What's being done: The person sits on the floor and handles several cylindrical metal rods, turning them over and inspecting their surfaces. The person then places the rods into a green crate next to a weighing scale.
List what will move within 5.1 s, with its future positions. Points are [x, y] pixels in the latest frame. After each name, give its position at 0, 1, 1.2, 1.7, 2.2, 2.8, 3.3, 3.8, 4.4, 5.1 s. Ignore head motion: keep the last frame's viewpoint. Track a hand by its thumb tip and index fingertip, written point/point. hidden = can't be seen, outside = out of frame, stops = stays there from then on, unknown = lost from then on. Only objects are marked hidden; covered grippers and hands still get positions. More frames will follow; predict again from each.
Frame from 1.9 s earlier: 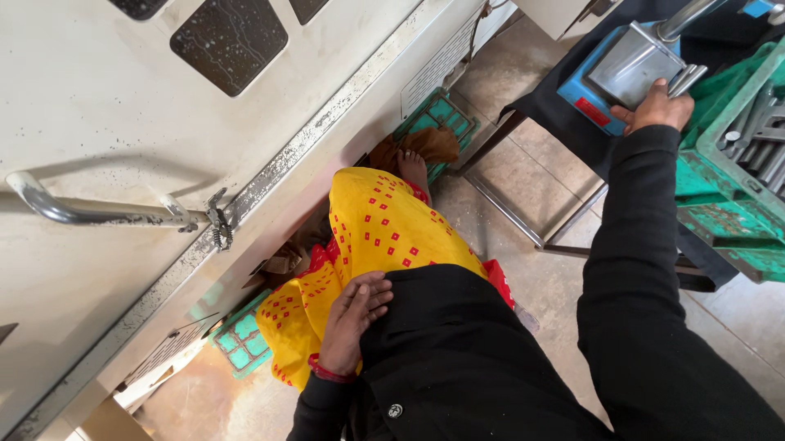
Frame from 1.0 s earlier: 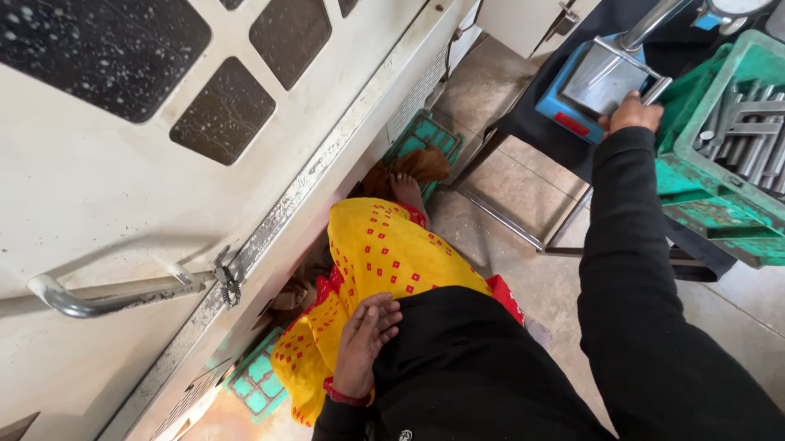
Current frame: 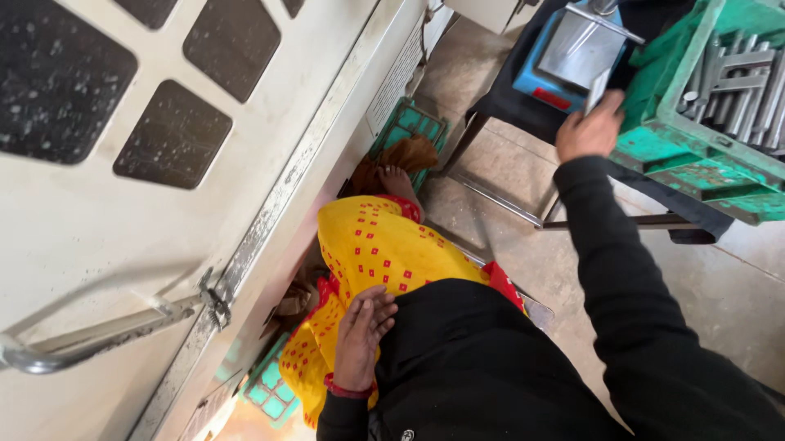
pair of steel rods: [596, 94] [418, 250] [406, 267] [343, 316] [334, 336] [329, 331] [317, 330] [317, 343] [319, 368] [319, 370]
flat notched metal gauge: hidden [370, 302] [344, 302] [336, 329] [319, 328] [324, 342] [343, 355] [320, 367] [320, 373] [321, 379]
left hand: [366, 302]/[381, 290] [359, 306]/[374, 298] [326, 308]/[336, 293] [308, 316]/[330, 315] [293, 320]/[318, 314] [297, 326]/[322, 326] [315, 336]/[341, 339] [295, 356]/[304, 348] [291, 361]/[316, 356] [291, 369]/[311, 361]
right hand: [584, 109]/[610, 92] [405, 249]/[401, 254] [395, 263]/[386, 252] [348, 327]/[344, 320] [336, 348]/[331, 343] [328, 346]/[331, 337] [329, 344]/[303, 321] [327, 352]/[325, 345] [326, 393]/[327, 373] [324, 381]/[333, 378]

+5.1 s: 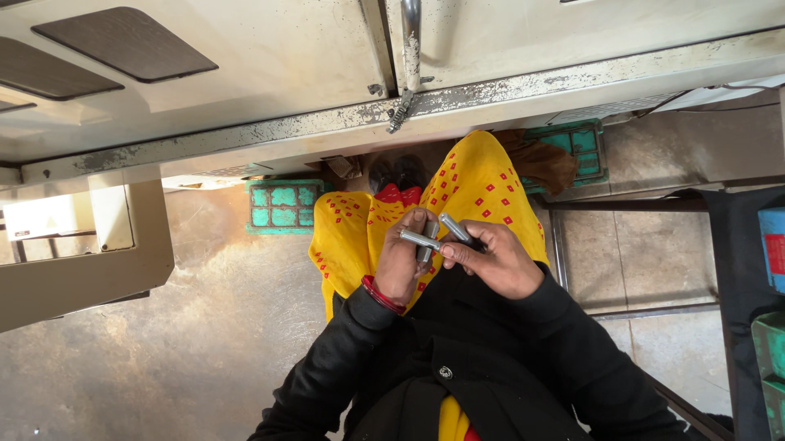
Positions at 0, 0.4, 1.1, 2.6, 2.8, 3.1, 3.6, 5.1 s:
pair of steel rods: [444, 239] [461, 242] [437, 239] hidden hidden hidden hidden hidden
flat notched metal gauge: [427, 244] [422, 236] [423, 247] [530, 208] [524, 204] [524, 204] [597, 281] outside
left hand: [417, 213]/[435, 225] [411, 212]/[429, 223] [415, 219]/[433, 236] [523, 185]/[529, 189] [518, 187]/[524, 188] [519, 187]/[524, 185] [584, 272]/[599, 254] [489, 250]/[499, 243]
right hand: [444, 250]/[443, 254] [431, 256]/[456, 246] [435, 255]/[437, 242] outside unknown

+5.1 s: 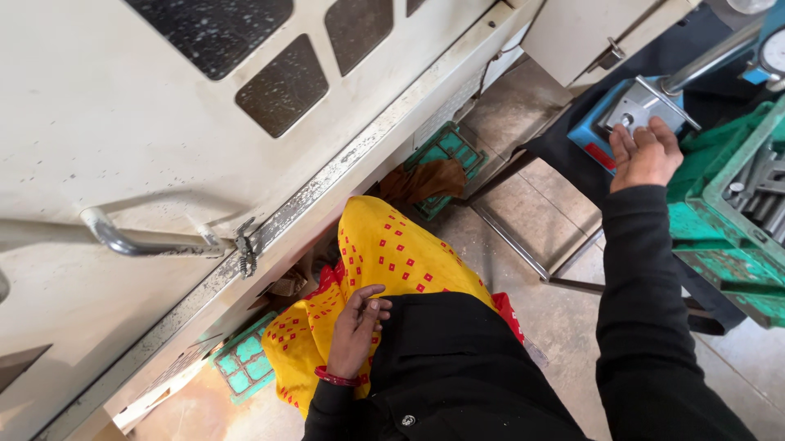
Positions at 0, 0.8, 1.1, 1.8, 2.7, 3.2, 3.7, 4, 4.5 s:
flat notched metal gauge: [635, 111] [604, 110] hidden hidden hidden hidden hidden hidden hidden
left hand: [374, 302]/[382, 288] [163, 357]/[89, 401] [88, 408]/[62, 440] [125, 426]/outside outside unknown
right hand: [642, 132]/[652, 117] [441, 211]/[433, 202] [425, 205]/[421, 199] [338, 222]/[342, 221] unknown

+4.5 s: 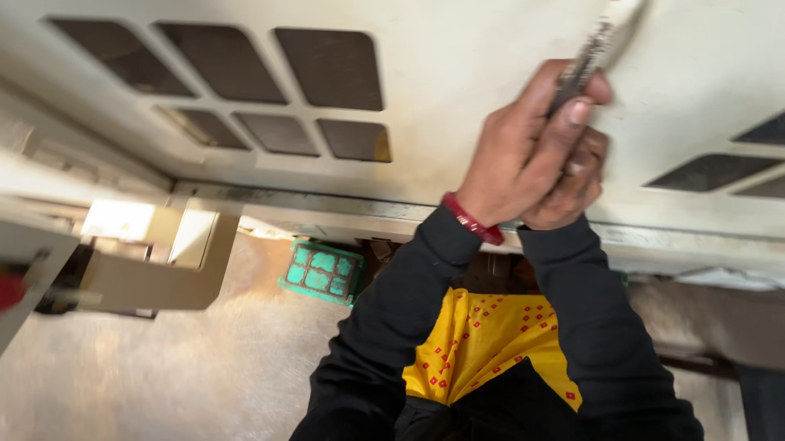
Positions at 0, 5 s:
left hand: [575, 108]/[597, 98] [450, 94]/[435, 88]
right hand: [539, 146]/[565, 129] outside

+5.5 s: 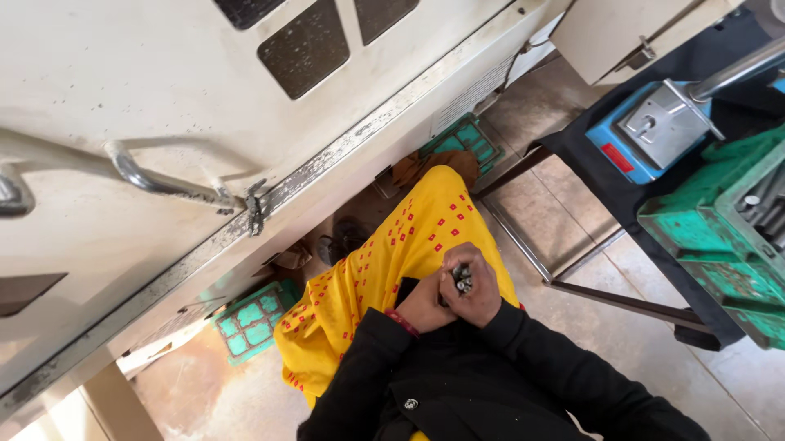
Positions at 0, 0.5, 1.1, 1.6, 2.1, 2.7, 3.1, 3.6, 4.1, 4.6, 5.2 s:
bundle of steel rods: [462, 278] [412, 259] [327, 320] [290, 353] [280, 348] [188, 359] [229, 351] [240, 349] [243, 352] [251, 352] [255, 348]
left hand: [467, 306]/[468, 270] [437, 269]/[433, 248] [346, 302]/[306, 302] [282, 343]/[233, 354] [276, 338]/[230, 349] [152, 355]/[157, 328] [206, 349]/[204, 314] [216, 355]/[215, 332] [207, 363]/[213, 323] [226, 349]/[228, 325] [229, 347]/[232, 321]
right hand: [445, 267]/[453, 256] [416, 247]/[411, 217] [322, 296]/[315, 300] [280, 312]/[259, 321] [281, 298]/[256, 317] [234, 343]/[221, 320] [254, 330]/[240, 309] [257, 332]/[249, 312] [267, 317]/[262, 316] [261, 323]/[247, 305] [275, 310]/[263, 299]

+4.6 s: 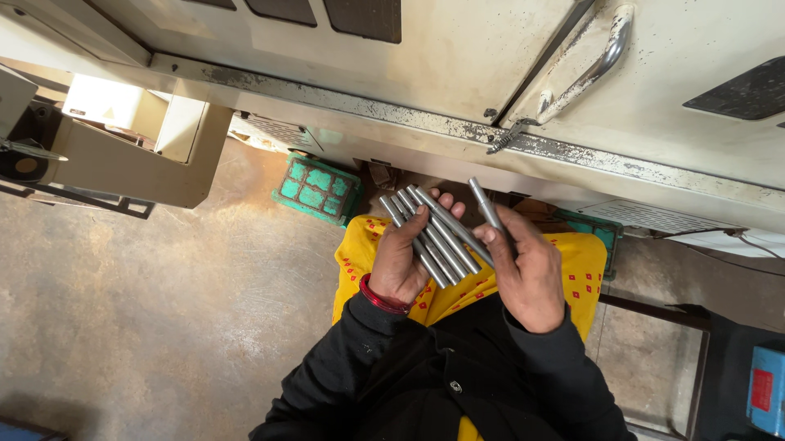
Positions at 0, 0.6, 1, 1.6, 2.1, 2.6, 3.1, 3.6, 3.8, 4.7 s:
bundle of steel rods: [439, 235] [437, 234] [442, 234] [446, 234] [438, 237] [436, 239] [444, 238] [477, 266] [476, 265] [419, 253]
left hand: [420, 210]/[435, 196] [429, 214]/[444, 199] [414, 209]/[435, 207] [435, 220]/[444, 215] [431, 220]/[437, 215] [429, 221]/[435, 217] [445, 244]/[454, 226] [460, 276]/[495, 243] [464, 271]/[494, 240] [410, 224]/[427, 212]
right hand: [486, 232]/[486, 208] [493, 233]/[474, 209] [477, 247]/[466, 215] [466, 255]/[469, 214] [458, 262]/[455, 232] [445, 275]/[445, 250] [460, 263]/[454, 247] [487, 270]/[475, 253] [490, 265]/[479, 243] [439, 272]/[444, 245]

